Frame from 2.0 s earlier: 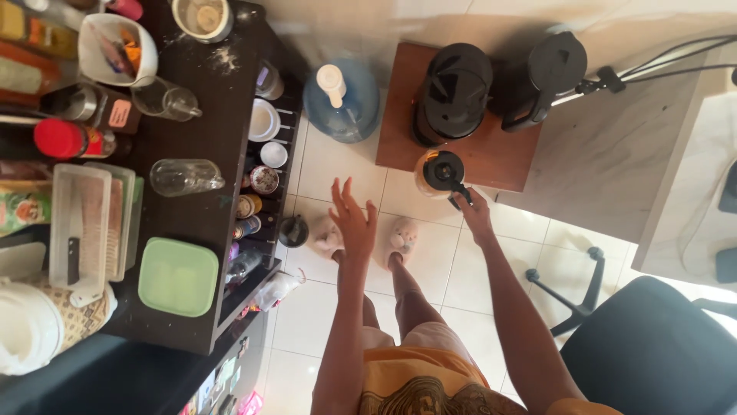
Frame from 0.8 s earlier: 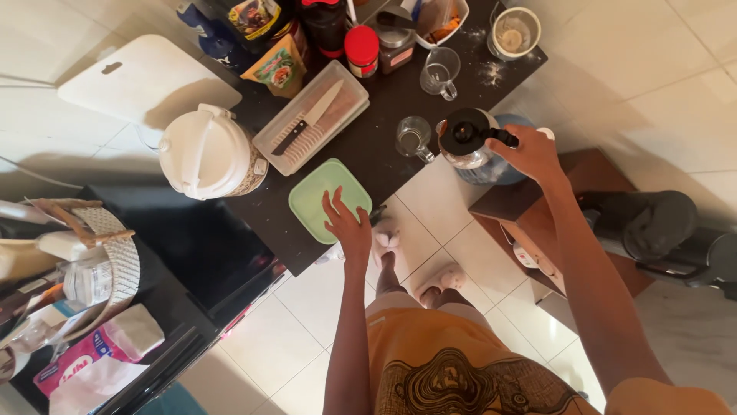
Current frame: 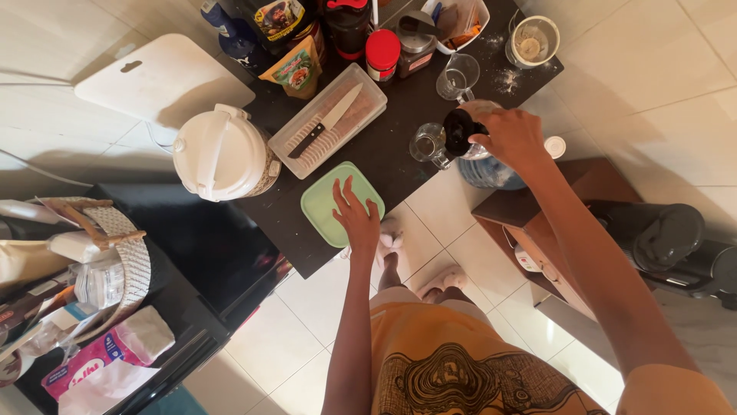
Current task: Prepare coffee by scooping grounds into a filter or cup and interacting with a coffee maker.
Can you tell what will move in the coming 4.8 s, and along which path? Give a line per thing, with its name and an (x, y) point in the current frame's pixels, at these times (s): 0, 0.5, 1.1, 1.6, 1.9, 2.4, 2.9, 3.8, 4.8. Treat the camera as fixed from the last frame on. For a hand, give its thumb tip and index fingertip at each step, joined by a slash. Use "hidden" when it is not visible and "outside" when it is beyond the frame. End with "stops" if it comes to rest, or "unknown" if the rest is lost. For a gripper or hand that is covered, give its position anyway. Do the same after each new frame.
glass coffee carafe with black lid and handle: (472, 130) (470, 124) (469, 116) (465, 111) (459, 114) (470, 141) (550, 227) (594, 268) (611, 246)
left hand: (368, 202)/(349, 177) (365, 204)/(347, 181) (367, 201)/(350, 178) (368, 201)/(351, 175) (370, 199)/(353, 174) (387, 199)/(373, 171) (519, 206)/(526, 175) (664, 228)/(687, 211) (673, 226)/(690, 207)
right hand: (472, 142)/(479, 122) (465, 140)/(473, 123) (462, 141)/(474, 129) (459, 140)/(464, 132) (460, 143)/(461, 133) (489, 149)/(500, 150) (563, 253)/(558, 252) (592, 289)/(584, 289) (609, 270)/(627, 262)

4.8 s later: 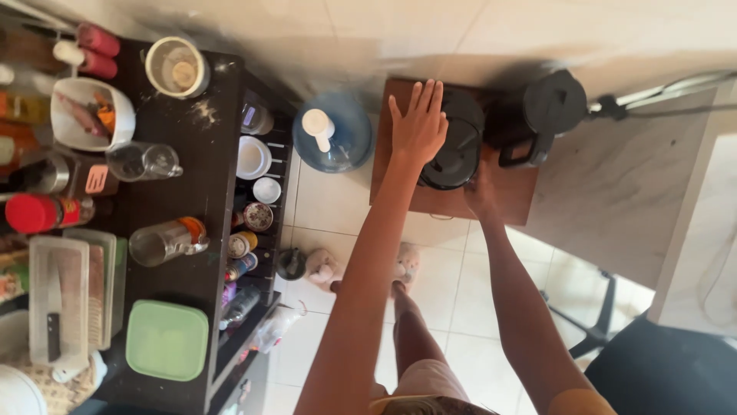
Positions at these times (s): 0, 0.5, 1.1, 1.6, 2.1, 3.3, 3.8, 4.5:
left hand: (439, 117)/(436, 87) (220, 205)/(189, 173) (16, 292)/outside outside outside outside outside outside
right hand: (466, 177)/(476, 157) (390, 194)/(391, 184) (15, 156)/outside outside outside outside outside outside

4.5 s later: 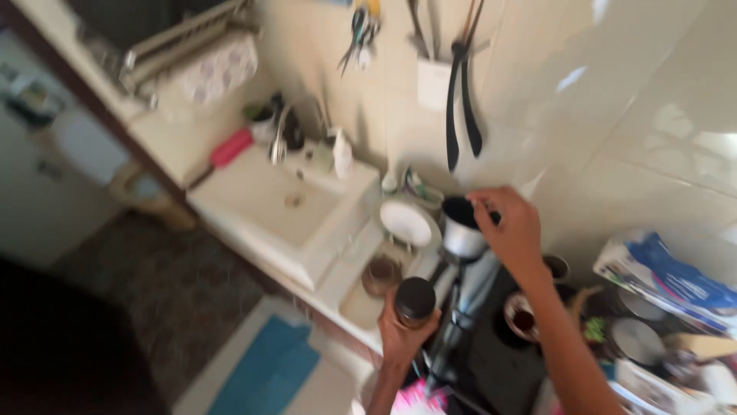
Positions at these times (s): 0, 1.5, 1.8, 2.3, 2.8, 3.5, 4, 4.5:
glass jar of brown powder: (412, 307) outside outside outside outside outside outside outside
black round jar lid: (415, 297) outside outside hidden outside outside outside outside
left hand: (438, 311)/(407, 287) outside outside outside outside outside outside outside
right hand: (479, 202)/(474, 193) outside outside outside outside outside outside outside

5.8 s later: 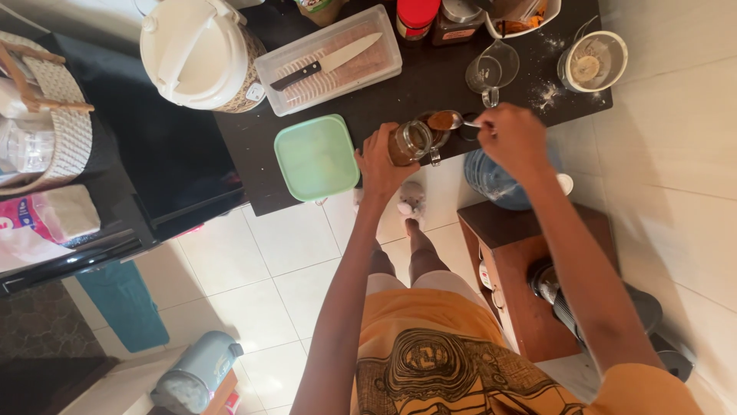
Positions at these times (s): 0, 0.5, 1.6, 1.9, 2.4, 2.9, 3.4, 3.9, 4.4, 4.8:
glass jar of brown powder: (409, 143) (400, 146) (417, 145) (416, 140) (397, 149) (390, 162) (379, 177) (394, 168) (357, 215) (358, 186)
black round jar lid: (469, 129) (469, 129) hidden hidden hidden hidden (461, 125) (410, 160) (366, 210) (366, 186)
metal teaspoon: (464, 122) (453, 128) (447, 138) (462, 120) (451, 125) (441, 121) (436, 116) stops
left hand: (418, 166)/(398, 128) (409, 168)/(389, 133) (419, 169)/(409, 130) (421, 164)/(406, 127) (405, 170)/(387, 138) (404, 180)/(381, 148) (396, 189)/(373, 163) (409, 185)/(390, 146) (372, 241)/(366, 189) (376, 208)/(360, 165)
right hand: (485, 129)/(478, 123) (478, 140)/(473, 129) (460, 139)/(456, 136) (479, 121)/(476, 118) (469, 124)/(471, 122) (449, 126)/(452, 123) (457, 143)/(464, 110) (405, 185)/(408, 134) (372, 237)/(349, 193) (343, 210)/(362, 159)

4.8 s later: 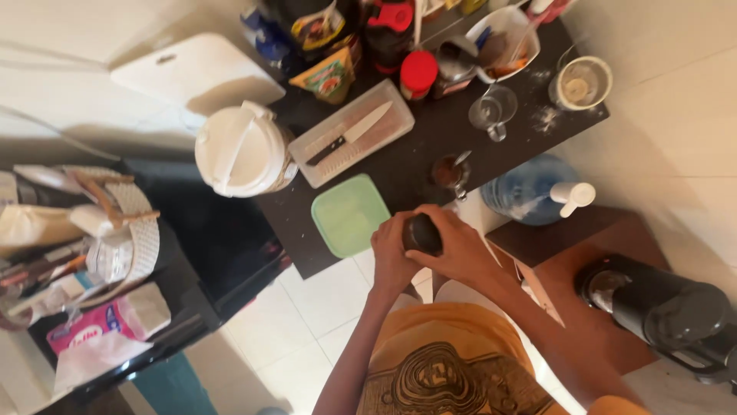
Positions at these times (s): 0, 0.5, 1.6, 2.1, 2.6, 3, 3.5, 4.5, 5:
glass jar of brown powder: (416, 234) (584, 17) hidden hidden hidden hidden hidden hidden hidden
black round jar lid: (424, 233) (613, 30) hidden hidden hidden hidden hidden hidden hidden
metal teaspoon: (461, 158) (461, 158) (461, 158) (453, 162) (455, 174) (456, 176) (458, 173) (470, 175) hidden
left hand: (433, 250)/(412, 215) (464, 146)/(443, 107) (410, 197)/(389, 177) (398, 211)/(374, 187) (355, 273)/(331, 252) (335, 288)/(313, 264) (343, 293)/(328, 270) (358, 284)/(356, 263) (529, 281)/(541, 269)
right hand: (410, 258)/(416, 210) (574, 44)/(619, 3) outside (451, 162)/(447, 150) (465, 176)/(456, 169) (460, 180)/(458, 176) (466, 172)/(460, 169) (470, 178)/(474, 169) (548, 301)/(550, 297)

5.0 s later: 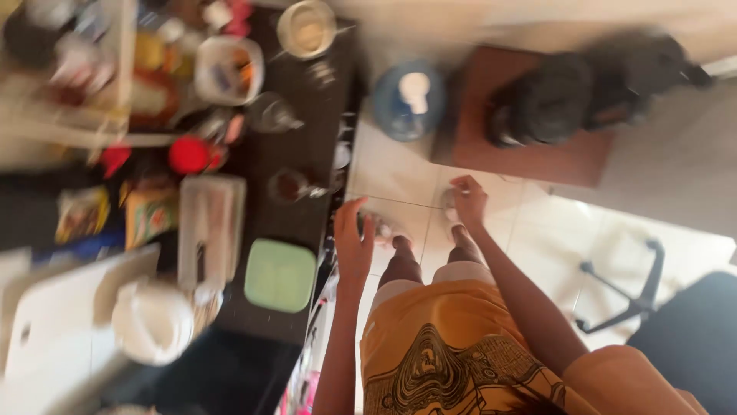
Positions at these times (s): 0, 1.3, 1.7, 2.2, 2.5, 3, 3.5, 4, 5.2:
glass coffee carafe with black lid and handle: (503, 124) (531, 156) (539, 152) (539, 158) (497, 176) (355, 180) (295, 176) (275, 171) (255, 188)
left hand: (367, 216)/(365, 199) (559, 142)/(574, 80) (556, 142)/(573, 82) (452, 177)/(433, 149) (393, 243)/(368, 223) (325, 277)/(304, 259) (302, 296)/(277, 283) (295, 302)/(270, 288) (301, 300)/(276, 287)
right hand: (457, 185)/(455, 181) (525, 156)/(523, 150) (540, 162)/(532, 161) (553, 181)/(544, 181) (520, 193)/(514, 197) (384, 169)/(392, 170) (297, 168)/(303, 162) (284, 178)/(282, 173) (290, 197)/(288, 197)

